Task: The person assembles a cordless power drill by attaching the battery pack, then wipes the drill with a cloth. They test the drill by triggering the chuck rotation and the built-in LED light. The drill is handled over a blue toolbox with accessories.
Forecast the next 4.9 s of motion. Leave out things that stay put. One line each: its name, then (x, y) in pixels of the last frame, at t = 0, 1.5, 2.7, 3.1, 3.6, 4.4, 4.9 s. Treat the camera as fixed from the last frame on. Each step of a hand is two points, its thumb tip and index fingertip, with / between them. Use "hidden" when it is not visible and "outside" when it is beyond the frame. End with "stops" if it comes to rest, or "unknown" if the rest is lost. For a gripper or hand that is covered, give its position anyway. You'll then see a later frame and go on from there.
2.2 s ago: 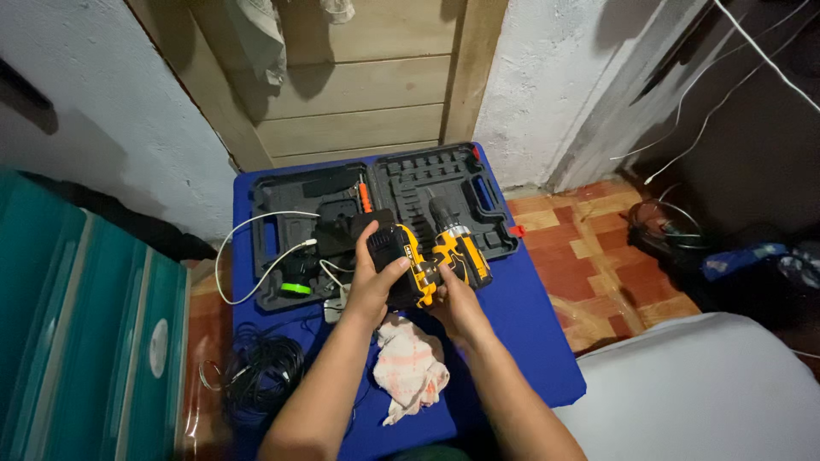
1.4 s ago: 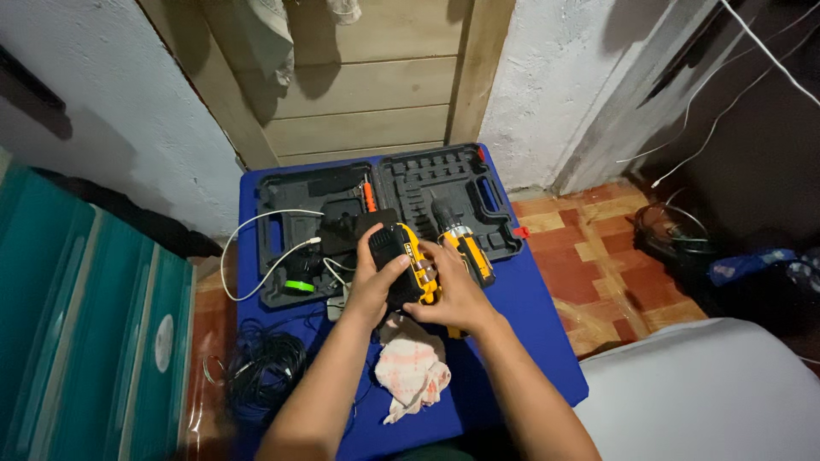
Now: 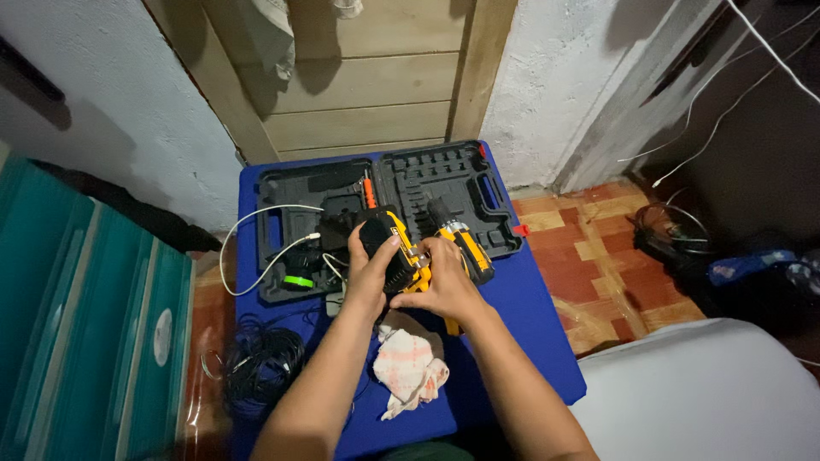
left hand: (394, 240)/(375, 222) (397, 249)/(378, 228) (398, 255)/(382, 235) stops

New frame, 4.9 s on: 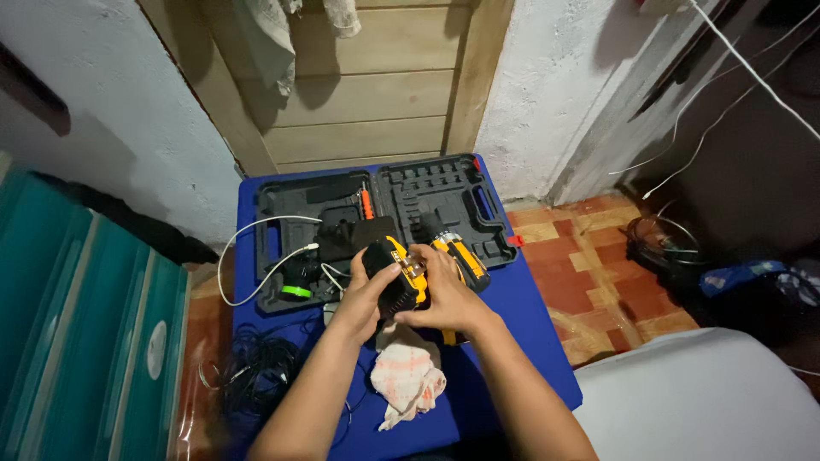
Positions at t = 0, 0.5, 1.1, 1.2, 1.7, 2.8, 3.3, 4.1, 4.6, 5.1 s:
yellow and black battery pack: (392, 274) (393, 274) (392, 277) (392, 276) (392, 274) (394, 280) (393, 283) (393, 283) (415, 289) (421, 302)
left hand: (392, 269)/(377, 247) (397, 268)/(378, 247) (393, 268)/(376, 251) (396, 269)/(378, 249) (399, 264)/(377, 247) (417, 284)/(377, 244) (413, 290)/(375, 247) (414, 293)/(377, 249) (433, 309)/(407, 254) (443, 327)/(422, 270)
right hand: (398, 321)/(416, 245) (394, 323)/(416, 243) (410, 294)/(418, 240) (412, 292)/(418, 242) (415, 293)/(422, 245) (440, 310)/(450, 265) (438, 282)/(424, 243) (436, 272)/(430, 248) (443, 273)/(446, 242) (446, 269)/(450, 248)

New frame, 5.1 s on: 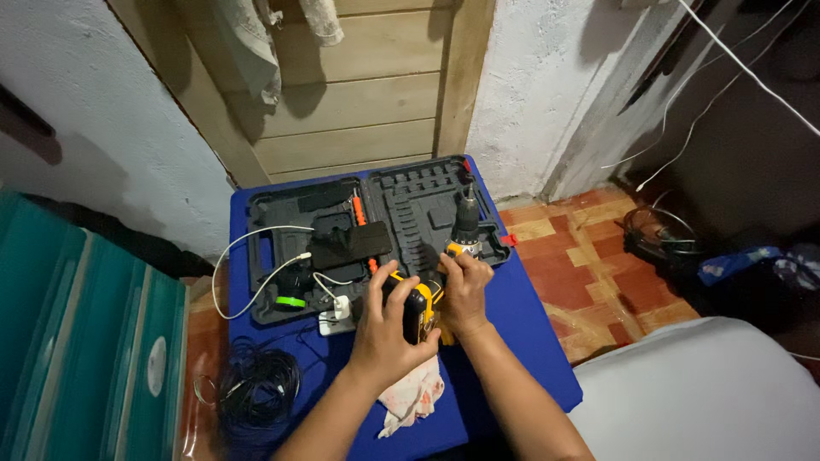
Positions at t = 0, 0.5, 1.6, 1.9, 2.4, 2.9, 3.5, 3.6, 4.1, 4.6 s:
yellow and black cordless drill: (456, 260) (454, 261) (451, 266) (443, 270) (439, 270) (443, 271) (452, 274) (456, 273) (474, 265) (488, 256)
yellow and black battery pack: (413, 310) (410, 315) (409, 322) (407, 329) (402, 331) (404, 334) (402, 339) (403, 338) (406, 329) (420, 338)
left hand: (436, 335)/(413, 278) (434, 339)/(410, 286) (439, 348)/(409, 294) (430, 326)/(408, 283) (417, 324)/(407, 304) (420, 329)/(413, 311) (422, 345)/(416, 324) (421, 345)/(414, 320) (428, 339)/(397, 294) (439, 352)/(418, 301)
right hand: (440, 275)/(442, 254) (435, 280)/(442, 257) (435, 284)/(439, 263) (430, 292)/(433, 265) (442, 315)/(456, 281) (454, 296)/(441, 298) (442, 278)/(437, 283) (444, 277)/(437, 282) (458, 274)/(459, 264) (492, 277)/(476, 263)

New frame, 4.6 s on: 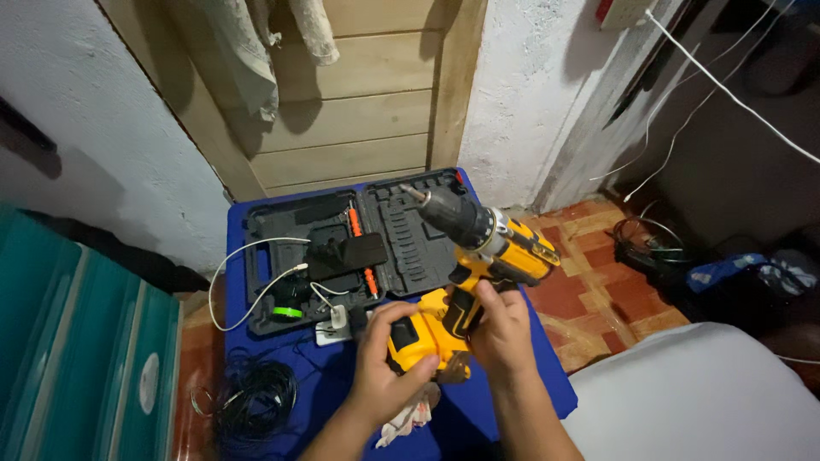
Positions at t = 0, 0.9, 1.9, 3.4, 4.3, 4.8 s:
yellow and black cordless drill: (478, 265) (442, 278) (434, 284) (435, 298) (439, 305) (435, 308)
yellow and black battery pack: (414, 346) (406, 394) (401, 399) (403, 413) (407, 425) (396, 422)
left hand: (433, 359)/(411, 309) (422, 291)/(446, 282) (418, 296)/(435, 307) (426, 310)/(438, 312) (428, 323)/(447, 316) (424, 326)/(429, 306)
right hand: (483, 285)/(468, 273) (458, 294)/(435, 294) (449, 301)/(426, 304) (450, 315)/(425, 323) (460, 306)/(426, 322) (439, 327)/(423, 324)

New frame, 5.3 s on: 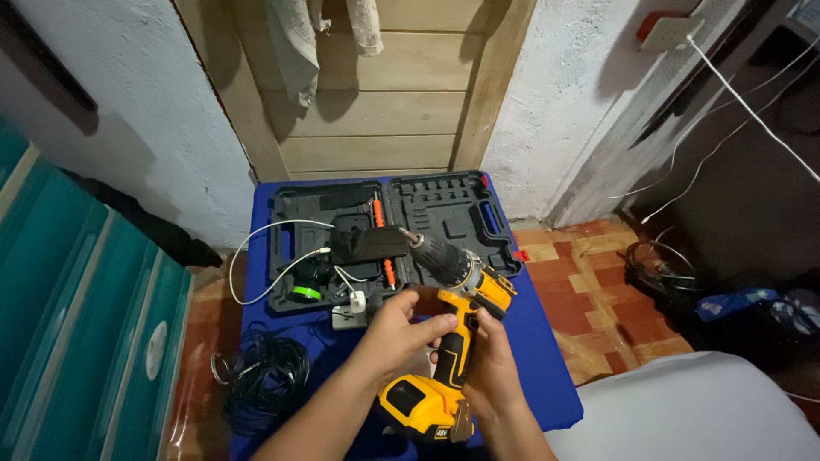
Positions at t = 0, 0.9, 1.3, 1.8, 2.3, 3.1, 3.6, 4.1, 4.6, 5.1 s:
yellow and black cordless drill: (460, 302) (461, 302) (458, 305) (463, 300) (464, 297) (470, 289) (487, 271) (474, 271) (462, 276) (459, 279)
yellow and black battery pack: (415, 408) (415, 407) (413, 408) (424, 413) (427, 415) (428, 399) (439, 358) (420, 318) (416, 311) (414, 306)
left hand: (452, 322)/(451, 304) (451, 325)/(448, 292) (448, 326)/(451, 303) (439, 310)/(453, 302) (449, 314)/(449, 294) (447, 301)/(453, 293) (405, 317)/(416, 271) (438, 325)/(393, 267) (429, 297)/(400, 264) (425, 290)/(403, 263)
right hand: (482, 312)/(447, 317) (472, 325)/(450, 311) (462, 322)/(448, 318) (471, 318)/(446, 318) (470, 319)/(447, 318) (473, 317)/(452, 312) (483, 290)/(470, 289) (464, 282)/(456, 283) (452, 283)/(444, 283) (450, 283)/(442, 282)

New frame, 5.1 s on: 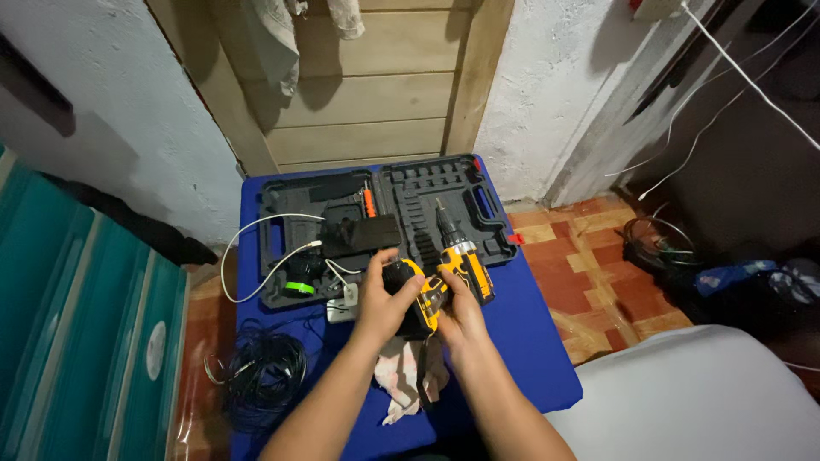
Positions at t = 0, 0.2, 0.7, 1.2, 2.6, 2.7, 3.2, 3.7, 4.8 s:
yellow and black battery pack: (409, 296) (405, 292) (402, 290) (404, 289) (402, 283) (402, 283) (379, 271) (375, 267) (413, 258)
left hand: (420, 279)/(396, 252) (413, 273)/(394, 254) (408, 269)/(393, 254) (412, 267)/(397, 253) (408, 261)/(395, 252) (408, 260)/(394, 253) (368, 246)/(376, 236) (353, 244)/(377, 231) (415, 255)/(413, 236)
right hand: (446, 270)/(438, 269) (445, 274)/(435, 271) (447, 296)/(436, 299) (421, 346)/(435, 254) (411, 336)/(421, 273) (410, 338)/(421, 274) (415, 336)/(426, 275) (431, 313)/(442, 262) (467, 289)/(470, 250)

